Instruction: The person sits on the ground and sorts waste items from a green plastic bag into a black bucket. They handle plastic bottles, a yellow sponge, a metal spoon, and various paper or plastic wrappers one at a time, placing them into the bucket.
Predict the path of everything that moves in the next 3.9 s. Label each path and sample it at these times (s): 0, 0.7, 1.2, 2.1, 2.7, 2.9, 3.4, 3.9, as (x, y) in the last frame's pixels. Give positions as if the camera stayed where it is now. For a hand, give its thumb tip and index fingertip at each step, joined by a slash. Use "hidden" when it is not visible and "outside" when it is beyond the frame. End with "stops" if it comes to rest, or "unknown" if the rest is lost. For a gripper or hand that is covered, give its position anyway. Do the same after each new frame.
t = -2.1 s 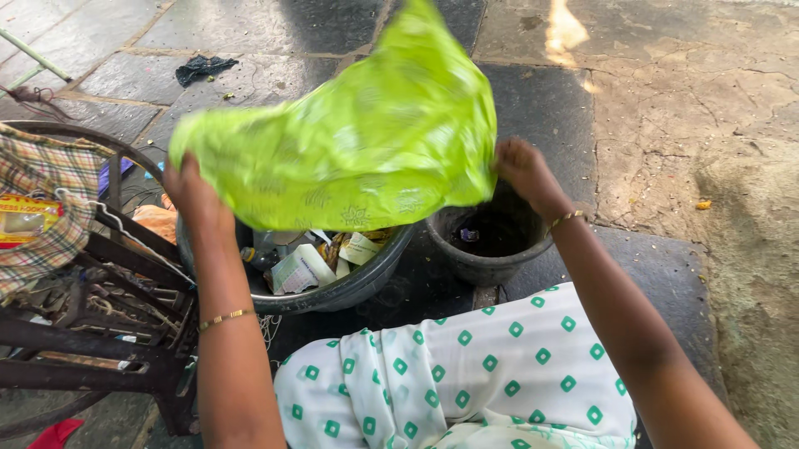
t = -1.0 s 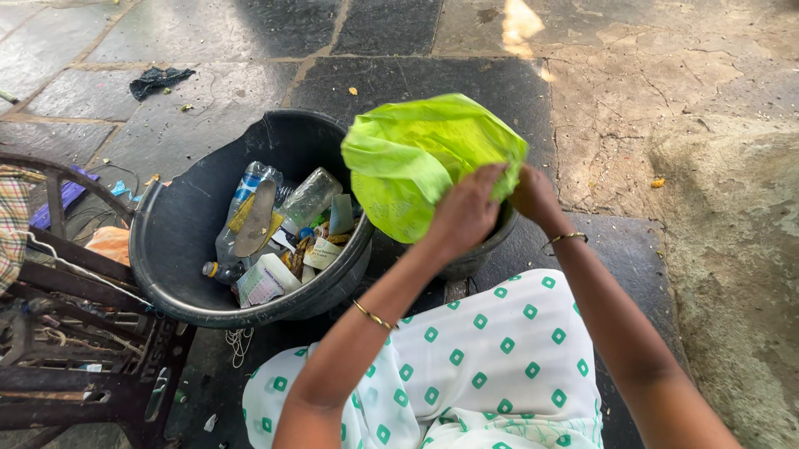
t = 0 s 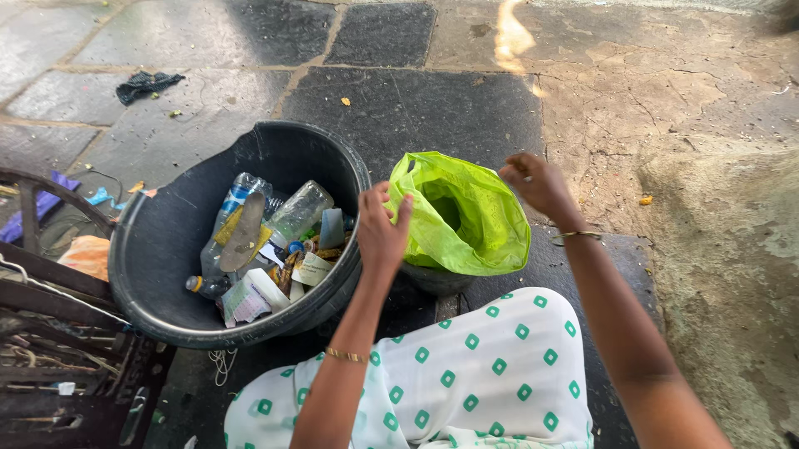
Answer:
lime green plastic bag: (459, 215) (458, 226) (451, 237) (445, 219) (446, 223) (448, 217) (450, 215) (460, 220)
left hand: (411, 198)/(388, 189) (435, 221)/(430, 228) (383, 266)/(389, 258) (371, 238)/(372, 230) (374, 238)/(370, 228) (390, 232)/(383, 220) (388, 227)/(378, 227) (427, 212)/(422, 200)
right hand: (505, 171)/(510, 163) (498, 205)/(494, 207) (528, 205)/(527, 206) (513, 182)/(508, 182) (487, 179)/(486, 178) (483, 169)/(485, 173) (488, 156)/(491, 158) (495, 169)/(492, 182)

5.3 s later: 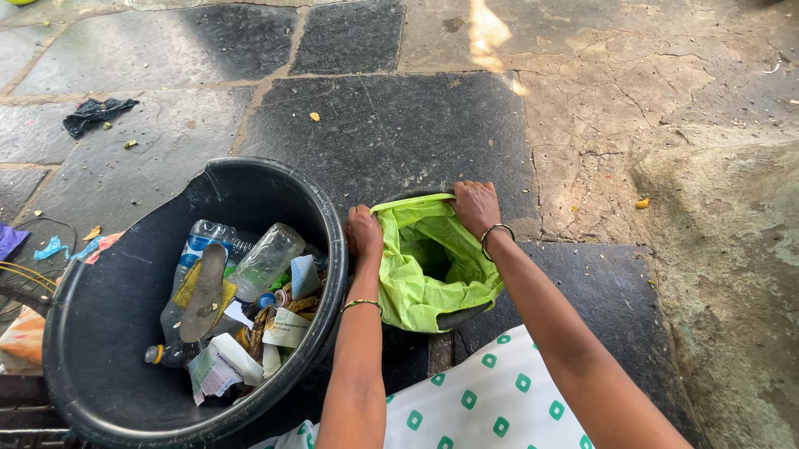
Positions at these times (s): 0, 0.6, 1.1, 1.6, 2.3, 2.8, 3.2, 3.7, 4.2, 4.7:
lime green plastic bag: (433, 262) (455, 273) (461, 287) (448, 293) (449, 294) (447, 306) (449, 303) (448, 270) (446, 276) (464, 301)
small dark bucket: (433, 264) (452, 283) (458, 295) (450, 299) (452, 307) (447, 319) (448, 315) (443, 298) (447, 323) (447, 323)
left hand: (370, 216)/(367, 215) (393, 221)/(383, 235) (397, 233)/(404, 236) (370, 275)/(378, 274) (374, 285)/(361, 274) (373, 296)/(358, 287) (356, 303)/(360, 300) (365, 301)/(367, 296) (474, 315)/(460, 296) (447, 388)/(455, 338)
right hand: (447, 198)/(458, 197) (457, 202)/(473, 201) (489, 233)/(483, 238) (521, 249)/(513, 249) (442, 320)/(440, 293) (445, 427)/(432, 390) (505, 345)/(534, 313) (533, 272)/(532, 274) (453, 276)/(455, 276) (531, 292)/(521, 282)

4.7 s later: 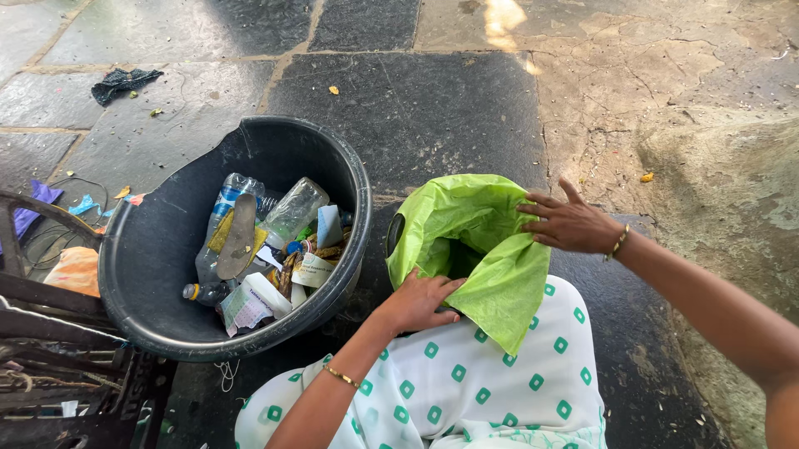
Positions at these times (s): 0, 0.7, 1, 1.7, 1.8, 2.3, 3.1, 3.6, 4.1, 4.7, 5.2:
lime green plastic bag: (472, 247) (464, 241) (455, 238) (454, 235) (459, 238) (458, 240) (459, 239) (461, 240) (472, 239) stops
left hand: (454, 321)/(463, 279) (442, 248)/(441, 245) (433, 238)/(421, 209) (433, 263)/(431, 228) (442, 256)/(437, 227) (406, 255)/(376, 230) (401, 253)/(387, 248) (397, 271)/(383, 252) (339, 256)/(331, 244) (371, 275)/(346, 256) (367, 276)/(336, 257)
right hand: (533, 239)/(524, 233) (447, 243)/(440, 236) (449, 218)/(457, 195) (468, 258)/(452, 227) (459, 259)/(451, 232) (505, 223)/(526, 188) (506, 232)/(515, 224) (511, 233)/(518, 229) (522, 230)/(530, 226) (527, 235)/(531, 228) (523, 240)/(528, 231)

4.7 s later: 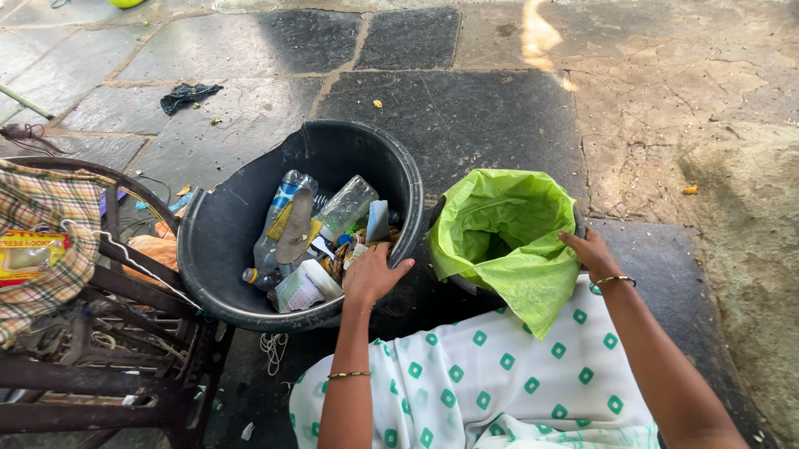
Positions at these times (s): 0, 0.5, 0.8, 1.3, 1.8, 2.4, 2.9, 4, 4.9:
lime green plastic bag: (506, 239) (497, 238) (520, 190) (653, 120) (580, 109) stops
small dark bucket: (502, 247) (500, 241) (505, 218) (631, 176) (604, 169) stops
flat grey-brown insole: (295, 226) (295, 226) (295, 226) (295, 226) (295, 226) (295, 226) (302, 223) (226, 208) (229, 247)
flat yellow sponge: (281, 223) (281, 223) (281, 223) (281, 223) (281, 223) (281, 223) (291, 220) (324, 172) (326, 170)
left hand: (412, 263)/(387, 247) (408, 263)/(379, 248) (407, 263)/(381, 248) (409, 263)/(385, 255) (407, 264)/(385, 254) (262, 218)/(259, 220) (309, 242)/(281, 232) (235, 227)/(230, 227) (250, 225)/(225, 224)
right hand: (560, 234)/(564, 229) (556, 240)/(561, 231) (573, 214)/(581, 208) (651, 130)/(666, 124) (539, 166)/(533, 170) (297, 191)/(300, 197) (312, 227)/(318, 198) (331, 178)/(340, 166) (306, 186)/(307, 177)

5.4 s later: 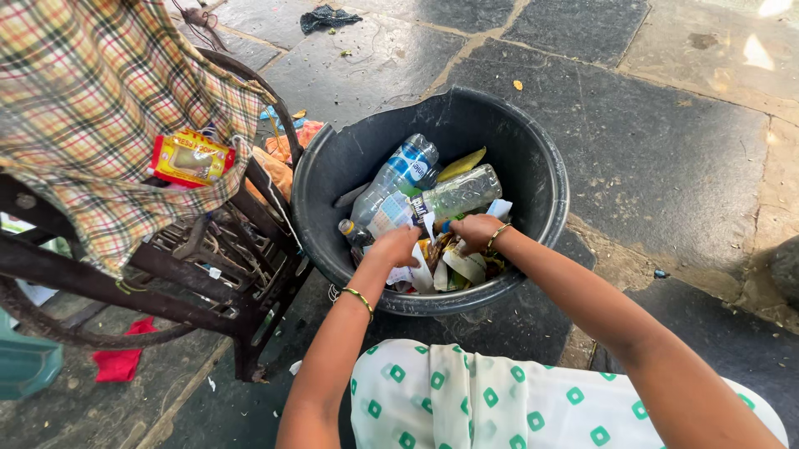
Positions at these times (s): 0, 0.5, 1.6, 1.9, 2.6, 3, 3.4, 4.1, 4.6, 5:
white and lilac printed paper: (406, 267) (392, 232) (439, 166) (439, 166) (439, 166) (439, 166) (439, 166) hidden hidden hidden
cream printed paper scrap: (464, 262) (442, 237) hidden hidden hidden hidden hidden hidden hidden hidden
pale blue card: (498, 211) (498, 211) (498, 211) (483, 230) (472, 183) (482, 163) hidden hidden hidden hidden
blue bottle cap: (446, 229) (446, 229) (446, 229) (446, 229) (446, 229) (446, 229) (446, 229) (448, 222) (446, 175) hidden
colourful blue-green wrapper: hidden hidden hidden hidden (458, 236) (458, 236) (453, 232) (441, 164) stops
clear bottle with yellow cap: (371, 212) hidden (394, 202) (370, 220) (373, 205) stops
left hand: (416, 263)/(415, 236) (397, 220)/(397, 198) (378, 196)/(379, 189) (397, 206)/(402, 193) (430, 235)/(432, 234) (422, 213)/(419, 216) (409, 204)/(409, 201) (415, 202)/(411, 204) (408, 201)/(402, 201) (406, 200)/(401, 199)
right hand: (464, 257)/(452, 232) (447, 224)/(438, 217) (469, 200)/(469, 198) (489, 208)/(483, 207) (489, 176)/(489, 169) (503, 165)/(511, 149) (455, 214)/(444, 213) (464, 240)/(463, 233) (439, 184)/(439, 171) (468, 152)/(476, 140)

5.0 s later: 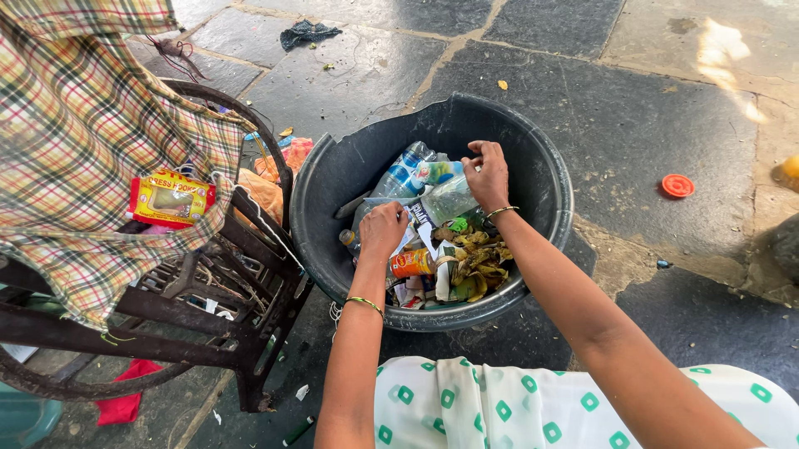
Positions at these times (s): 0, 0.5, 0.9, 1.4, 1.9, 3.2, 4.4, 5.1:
clear bottle with yellow cap: (370, 215) (370, 215) (370, 215) (370, 215) (393, 229) (378, 217) (380, 212) (400, 192)
clear bottle with dark label: (451, 198) (451, 198) (451, 198) (451, 198) (451, 198) (451, 198) (465, 187) (461, 186)
left hand: (404, 213)/(399, 212) (419, 243)/(422, 234) (429, 275)/(435, 252) (428, 255)/(418, 226) (393, 222)/(386, 226) (356, 244)/(351, 233) (354, 217)/(333, 204) (386, 180)/(383, 175)
right hand: (464, 160)/(470, 147) (451, 236)/(448, 230) (457, 287)/(456, 271) (456, 276)/(456, 262) (463, 264)/(463, 253) (441, 235)/(443, 231) (445, 214)/(448, 213) (447, 207)/(453, 195)

